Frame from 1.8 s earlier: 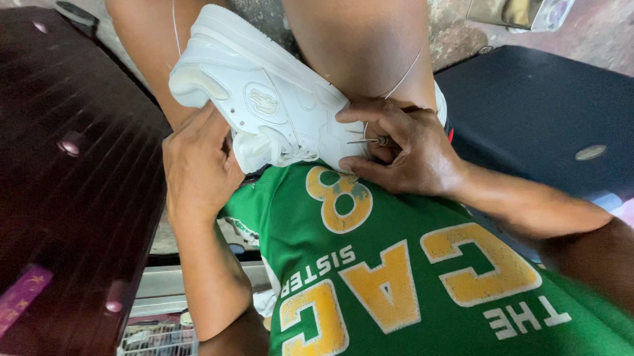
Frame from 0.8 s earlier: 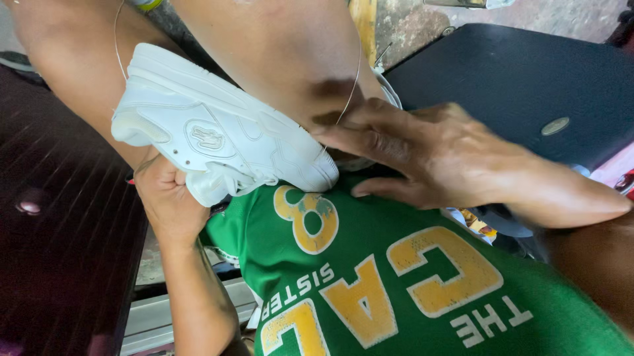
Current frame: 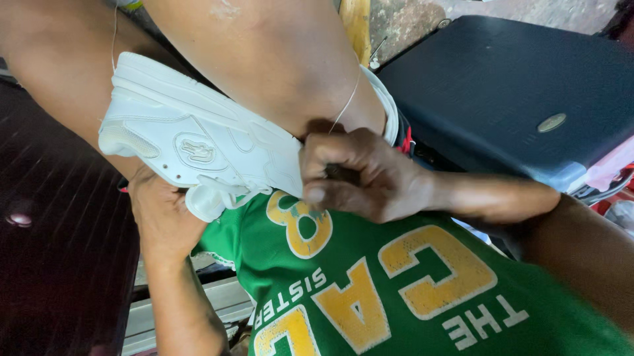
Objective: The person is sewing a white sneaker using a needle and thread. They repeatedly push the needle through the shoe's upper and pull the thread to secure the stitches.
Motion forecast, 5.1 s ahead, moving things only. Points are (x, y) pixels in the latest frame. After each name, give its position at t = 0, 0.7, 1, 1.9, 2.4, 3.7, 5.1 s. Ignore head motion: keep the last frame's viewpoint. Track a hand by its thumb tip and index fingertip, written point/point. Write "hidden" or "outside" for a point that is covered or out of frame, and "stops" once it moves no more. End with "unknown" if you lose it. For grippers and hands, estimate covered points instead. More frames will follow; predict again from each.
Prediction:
white sneaker: (206, 140) (216, 145) (216, 147) (208, 141) (208, 144) (190, 143) (179, 157)
wooden-handled stitching awl: hidden hidden hidden hidden (317, 165) hidden (305, 192)
white sewing thread: (349, 101) (364, 111) (366, 109) (334, 106) stops
left hand: (226, 177)/(211, 161) (218, 175)/(189, 189) (211, 177)/(184, 195) (196, 201)/(207, 147) (192, 200)/(210, 145) (234, 172)/(233, 142) (149, 214)/(135, 188)
right hand: (308, 200)/(328, 196) (305, 181)/(324, 185) (314, 169)/(328, 181) (356, 140)/(335, 129) (343, 172)/(317, 159) (334, 190)/(315, 171) (224, 245)/(167, 226)

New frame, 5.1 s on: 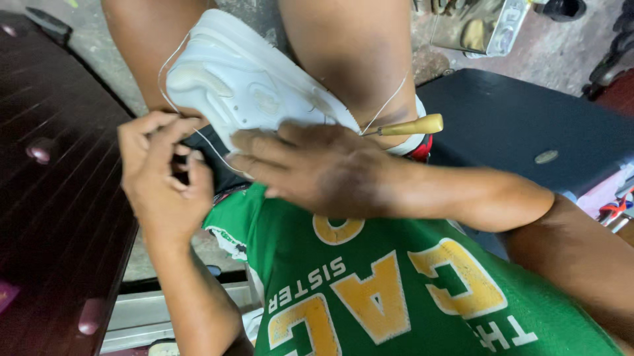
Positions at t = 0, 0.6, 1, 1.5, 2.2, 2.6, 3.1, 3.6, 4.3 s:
white sneaker: (260, 91) (260, 95) (268, 90) (274, 86) (259, 92) (255, 96) (252, 102) (249, 99) (267, 99)
white sewing thread: (390, 101) (390, 101) (390, 101) (390, 101) (390, 101) (390, 101) (390, 101) (390, 101) (182, 108)
left hand: (189, 155)/(188, 122) (155, 154)/(135, 150) (261, 166)/(250, 160) (265, 173)/(236, 139) (264, 125)/(254, 109) (268, 142)/(252, 114) (239, 140)/(224, 117) (251, 150)/(204, 133) (205, 97)/(185, 109)
right hand: (272, 194)/(229, 156) (304, 170)/(326, 161) (300, 167)/(319, 143) (311, 152)/(303, 147) (296, 163)/(292, 124) (293, 142)/(292, 120) (333, 150)/(324, 147) (304, 173)/(281, 166) (339, 170)/(330, 168)

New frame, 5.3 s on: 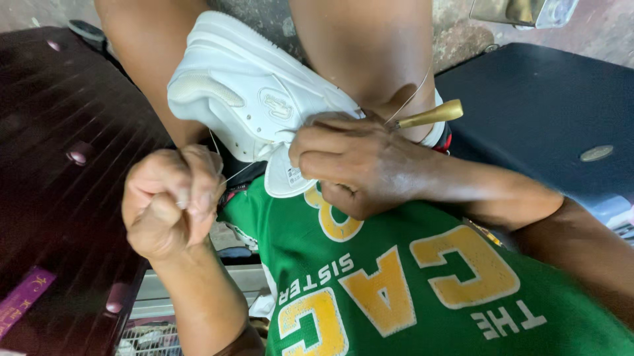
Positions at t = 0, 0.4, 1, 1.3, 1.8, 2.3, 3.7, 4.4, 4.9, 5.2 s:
white sneaker: (269, 99) (268, 100) (266, 111) (264, 115) (260, 112) (256, 108) (270, 106) (265, 98) (257, 103) (260, 105)
wooden-handled stitching awl: (424, 117) (424, 117) (374, 134) (361, 136) (362, 135) (363, 131) hidden hidden (401, 141) (398, 139)
white sewing thread: (234, 174) (401, 93) (400, 74) (392, 85) (388, 94) (385, 96) (390, 108) (352, 124) (371, 158) (377, 93)
left hand: (181, 190)/(194, 192) (268, 135)/(262, 136) (277, 155)/(281, 132) (278, 162)/(281, 132) (278, 162)/(278, 135) (274, 153)/(275, 127) (199, 147)/(201, 126) (341, 126)/(342, 117) (375, 164)/(365, 77) (375, 176)/(340, 67)
right hand: (331, 177)/(320, 174) (319, 188)/(308, 182) (390, 149)/(379, 125) (394, 152)/(382, 137) (383, 160)/(373, 137) (383, 155)/(374, 130) (423, 109)/(446, 81) (381, 152)/(372, 122) (382, 160)/(381, 145) (417, 91)/(412, 85)

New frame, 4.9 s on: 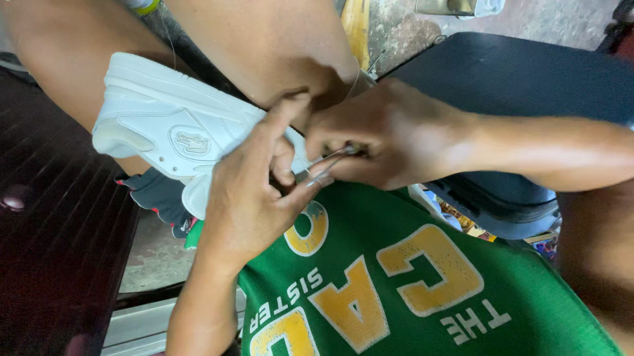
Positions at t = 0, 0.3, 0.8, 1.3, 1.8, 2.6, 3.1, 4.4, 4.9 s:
white sneaker: (198, 131) (202, 132) (202, 131) (208, 124) (213, 124) (211, 123) (205, 131) (205, 137) (196, 134)
wooden-handled stitching awl: (349, 150) (345, 149) (339, 148) (333, 146) (328, 152) (329, 146) (308, 154) hidden hidden
white sewing thread: (322, 170) (323, 104) (323, 93) (339, 75) (335, 83) (335, 83) (335, 83) (356, 103) (129, 189)
left hand: (328, 175)/(298, 95) (330, 187)/(272, 87) (325, 175)/(263, 79) (213, 190)/(212, 177) (199, 168)/(175, 195) (216, 176)/(197, 161) (204, 160)/(192, 165) (221, 173)/(203, 188) (122, 194)/(112, 205)
right hand: (333, 171)/(330, 156) (364, 95)/(358, 90) (401, 67)/(385, 40) (344, 148)/(316, 118) (309, 184)/(292, 132) (307, 180)/(292, 124) (322, 188)/(294, 127) (254, 163)/(270, 158) (297, 145)/(310, 152)

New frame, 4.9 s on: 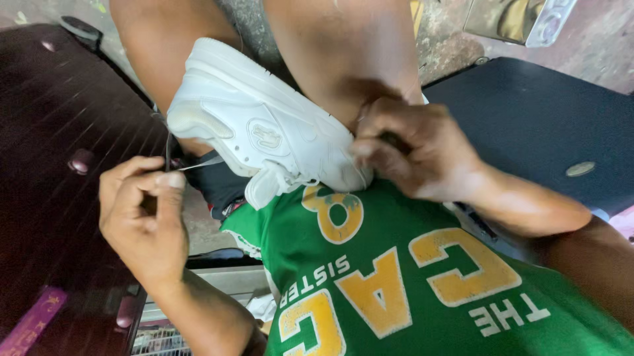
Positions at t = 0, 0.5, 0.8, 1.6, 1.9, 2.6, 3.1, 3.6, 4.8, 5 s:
white sneaker: (269, 124) (276, 128) (273, 123) (271, 125) (270, 126) (266, 124) (269, 124) (246, 135) (265, 142) (268, 142)
wooden-handled stitching awl: hidden hidden (366, 150) (358, 154) hidden hidden hidden (387, 180) stops
white sewing thread: (193, 165) (375, 139) (396, 101) (396, 101) (396, 101) (396, 101) (396, 101) (396, 101) (192, 151) (207, 193)
left hand: (181, 169)/(171, 177) (271, 177)/(279, 144) (269, 169)/(277, 133) (269, 171)/(281, 132) (282, 172)/(289, 142) (305, 168)/(304, 139) (266, 166)/(254, 148) (269, 254)/(274, 240) (215, 183)/(206, 184) (166, 205)/(175, 204)
right hand: (353, 147)/(364, 155) (414, 133)/(391, 119) (387, 158)/(369, 141) (387, 171)/(366, 146) (393, 173)/(376, 147) (363, 165)/(368, 152) (373, 169)/(348, 138) (307, 204)/(251, 198) (345, 233)/(338, 223) (344, 233)/(344, 215)

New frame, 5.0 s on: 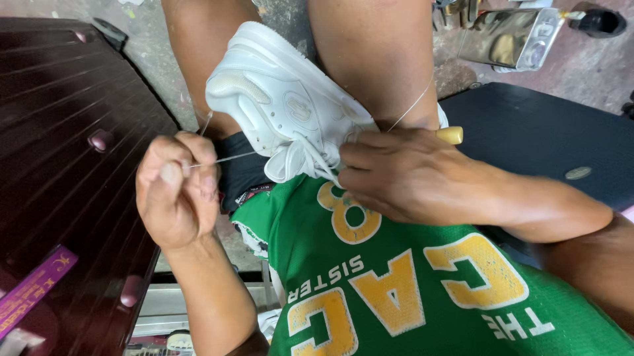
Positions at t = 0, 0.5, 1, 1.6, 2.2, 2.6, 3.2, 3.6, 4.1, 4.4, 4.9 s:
white sneaker: (292, 104) (334, 133) (323, 135) (296, 123) (288, 117) (288, 110) (299, 112) (354, 79) (354, 79) (354, 79) (342, 78)
wooden-handled stitching awl: (444, 135) hidden hidden hidden hidden hidden (427, 118) (448, 110) (447, 109) (416, 122) (441, 112)
white sewing thread: (223, 159) hidden hidden (398, 113) (401, 102) (407, 93) (383, 140) (389, 131) (386, 131) (349, 120) (367, 122)
left hand: (184, 160)/(193, 162) (316, 141)/(313, 144) (318, 150)/(318, 121) (306, 153)/(304, 123) (306, 153)/(304, 120) (301, 147)/(299, 120) (307, 152)/(301, 126) (339, 152)/(321, 136) (349, 129)/(349, 116) (340, 123)/(339, 110) (389, 129)/(381, 104)
right hand: (361, 204)/(363, 183) (417, 157)/(398, 140) (416, 165)/(410, 157) (411, 147)/(405, 142) (403, 147)/(394, 136) (406, 140)/(410, 132) (419, 138)/(443, 117) (437, 140)/(464, 120) (420, 133)/(434, 114) (386, 130)/(393, 120) (394, 125)/(399, 119)

